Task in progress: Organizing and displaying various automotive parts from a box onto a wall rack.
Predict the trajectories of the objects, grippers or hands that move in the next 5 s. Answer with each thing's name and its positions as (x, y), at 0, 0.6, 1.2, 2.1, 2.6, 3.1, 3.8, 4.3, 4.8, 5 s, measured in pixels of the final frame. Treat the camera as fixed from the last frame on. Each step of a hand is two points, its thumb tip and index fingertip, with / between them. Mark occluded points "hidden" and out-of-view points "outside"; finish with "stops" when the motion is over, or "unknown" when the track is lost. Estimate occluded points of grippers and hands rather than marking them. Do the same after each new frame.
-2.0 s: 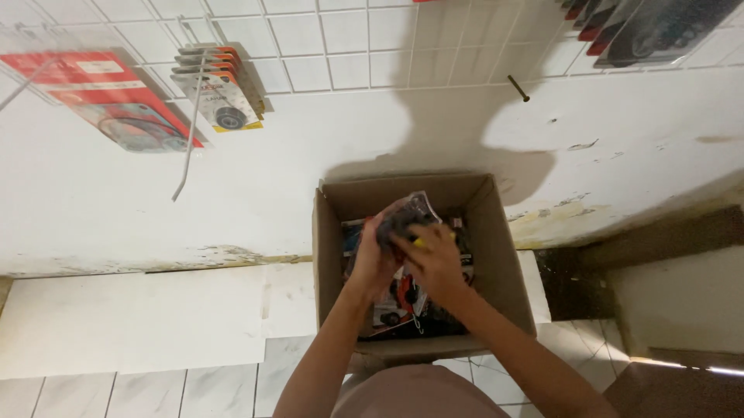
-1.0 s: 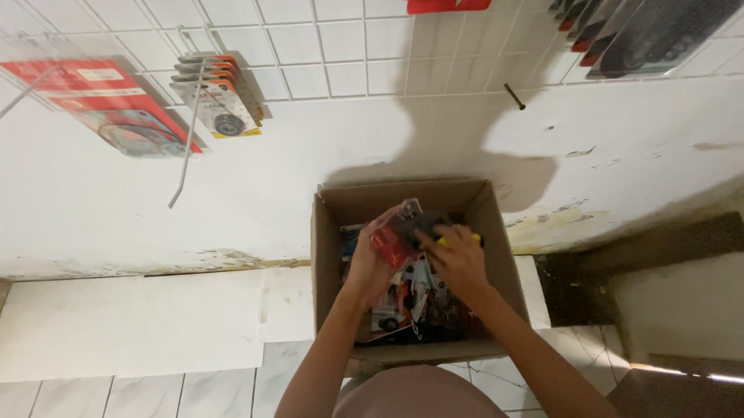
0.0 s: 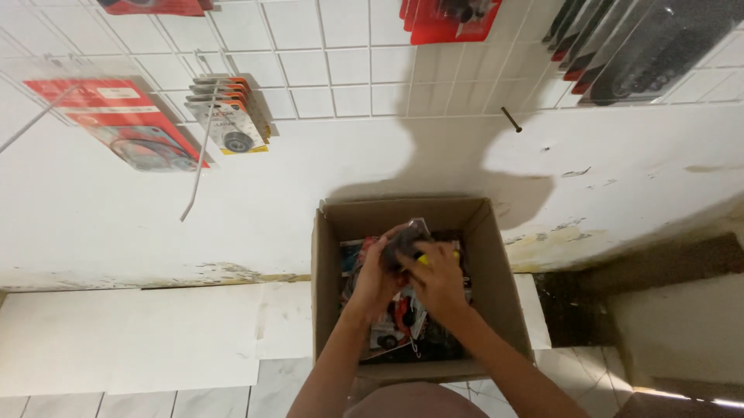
clear and red blister pack of small parts: (402, 244) (396, 258) (407, 245) (412, 245) (396, 253) (410, 248) (405, 253) (411, 253) (403, 256) (405, 249)
gray and yellow cloth: (409, 246) (427, 236) (413, 250) (411, 256) (438, 255) (408, 269) (414, 258) (405, 273) (435, 250) (417, 275)
right hand: (415, 266)/(401, 253) (425, 257)/(408, 239) (415, 265)/(404, 248) (409, 280)/(390, 264) (433, 272)/(416, 264) (416, 291)/(396, 271) (418, 276)/(404, 258) (413, 288)/(397, 277) (432, 271)/(417, 253) (418, 291)/(400, 280)

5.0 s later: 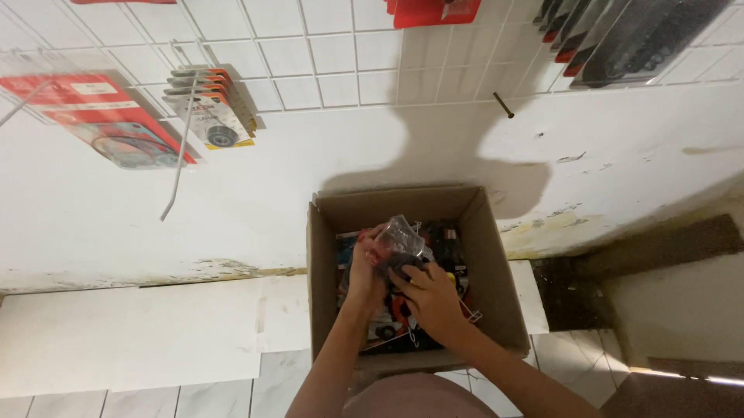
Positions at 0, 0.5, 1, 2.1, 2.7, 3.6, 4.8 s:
clear and red blister pack of small parts: (396, 242) (404, 253) (403, 255) (399, 271) (400, 265) (402, 262) (400, 250)
gray and yellow cloth: (409, 267) (430, 280) (428, 264) (418, 260) (419, 254) (409, 240) (408, 226)
left hand: (373, 237)/(386, 225) (370, 232)/(391, 229) (391, 239)/(391, 235) (377, 245)/(397, 244) (379, 240)/(397, 243) (387, 229)/(390, 232) (395, 206)/(391, 224)
right hand: (411, 284)/(393, 273) (412, 261)/(422, 242) (422, 268)/(424, 241) (417, 266)/(407, 251) (423, 264)/(409, 242) (422, 244)/(401, 238) (424, 234)/(399, 223)

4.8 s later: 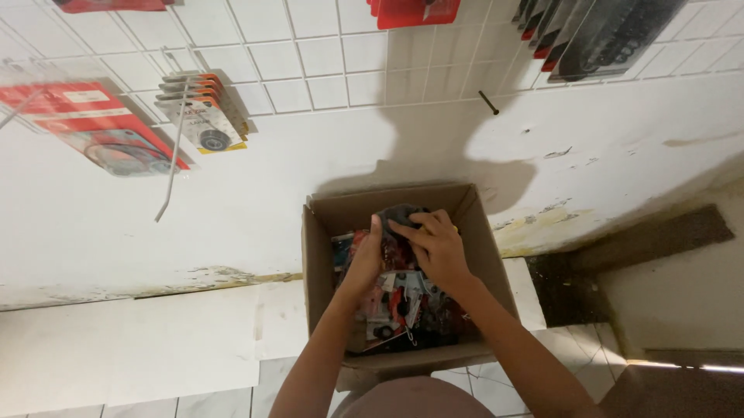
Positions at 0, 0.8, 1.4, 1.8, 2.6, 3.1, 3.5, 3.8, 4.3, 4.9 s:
clear and red blister pack of small parts: (395, 247) (395, 248) (379, 227) (393, 244) (399, 244) (375, 221) (380, 226) stops
gray and yellow cloth: (402, 223) (400, 225) (412, 236) (430, 250) (426, 237) (411, 239) (411, 235) (415, 233) (410, 252) (417, 230)
left hand: (389, 203)/(386, 222) (382, 219)/(390, 219) (350, 198)/(355, 210) (373, 220)/(368, 215) (384, 237)/(366, 236) (363, 220)/(345, 221) (362, 224)/(348, 227) (364, 223)/(351, 229) (364, 222)/(352, 230) (378, 235)/(360, 223)
right hand: (419, 230)/(394, 221) (412, 236)/(394, 222) (417, 244)/(402, 232) (435, 228)/(429, 219) (431, 234)/(429, 212) (416, 240)/(401, 223) (410, 248)/(399, 236) (411, 243)/(405, 232) (402, 261)/(399, 252) (420, 233)/(410, 221)

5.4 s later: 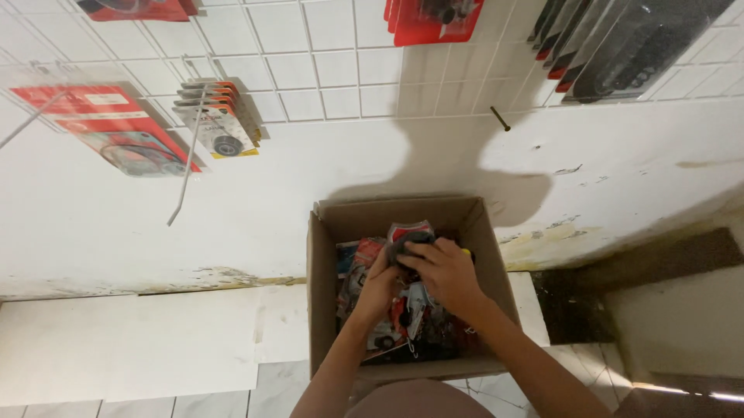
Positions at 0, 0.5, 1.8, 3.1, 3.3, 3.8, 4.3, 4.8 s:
clear and red blister pack of small parts: (408, 246) (405, 255) (406, 251) (390, 238) (402, 254) (399, 238) (394, 239) (394, 245)
gray and yellow cloth: (412, 247) (420, 235) (408, 240) (424, 244) (428, 243) (429, 239) (430, 245) (452, 280)
left hand: (401, 269)/(394, 242) (402, 270)/(391, 245) (406, 269)/(390, 228) (393, 258)/(384, 230) (400, 266)/(394, 236) (400, 254)/(392, 222) (394, 258)/(386, 227) (383, 248)/(383, 240)
right hand: (425, 254)/(402, 254) (426, 246)/(408, 238) (417, 249)/(396, 238) (428, 251)/(418, 238) (432, 244)/(424, 229) (433, 225)/(425, 209) (430, 237)/(424, 220) (434, 263)/(432, 238)

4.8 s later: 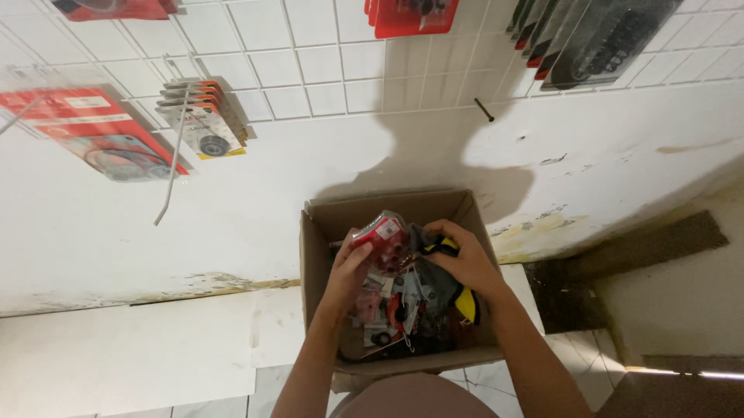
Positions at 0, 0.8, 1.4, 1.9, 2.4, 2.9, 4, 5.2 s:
gray and yellow cloth: (443, 274) (431, 278) (420, 286) (418, 288) (417, 278) (401, 264) stops
left hand: (373, 244)/(373, 237) (382, 250)/(379, 233) (367, 243)/(366, 232) (360, 235)/(360, 227) (378, 252)/(370, 237) (376, 242)/(373, 232) (369, 236)/(368, 231) (385, 256)/(371, 240)
right hand: (424, 258)/(421, 233) (436, 242)/(434, 231) (420, 247)/(421, 243) (417, 256)/(418, 252) (420, 264)/(417, 240) (402, 275)/(392, 262) stops

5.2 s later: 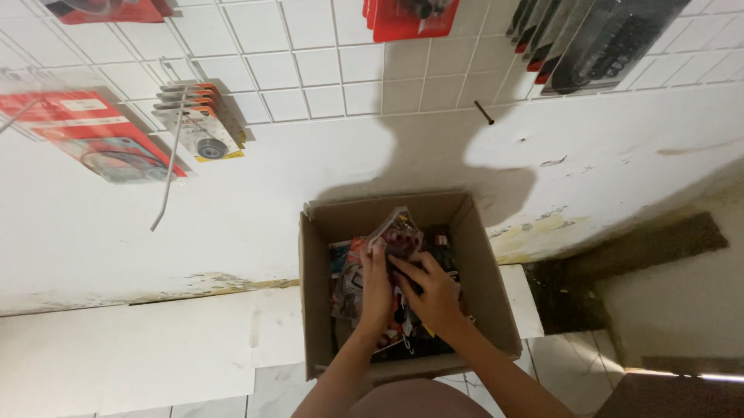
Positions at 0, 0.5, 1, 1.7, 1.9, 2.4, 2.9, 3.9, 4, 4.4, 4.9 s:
clear and red blister pack of small parts: (395, 237) (397, 256) (400, 253) (403, 256) (401, 262) (401, 256) (400, 254) (388, 238) (379, 243) (389, 255) (396, 259)
gray and yellow cloth: (406, 268) (423, 242) (434, 245) (425, 236) (412, 245) (445, 286) (397, 276) (392, 256) (388, 265) (397, 276) (421, 245)
left hand: (386, 255)/(373, 238) (392, 258)/(384, 238) (395, 257)/(378, 243) (397, 263)/(391, 241) (402, 270)/(398, 239) (390, 251)/(371, 234) (377, 265)/(384, 250) (366, 249)/(381, 239) (357, 249)/(374, 242) (359, 242)/(385, 246) (396, 251)/(401, 233)
right hand: (402, 270)/(390, 256) (420, 246)/(414, 231) (436, 241)/(427, 232) (432, 245)/(415, 239) (416, 256)/(395, 252) (424, 260)/(433, 241) (396, 292)/(395, 264) (391, 276)/(383, 257) (393, 283)/(383, 263) (398, 295)/(392, 279) (412, 257)/(410, 243)

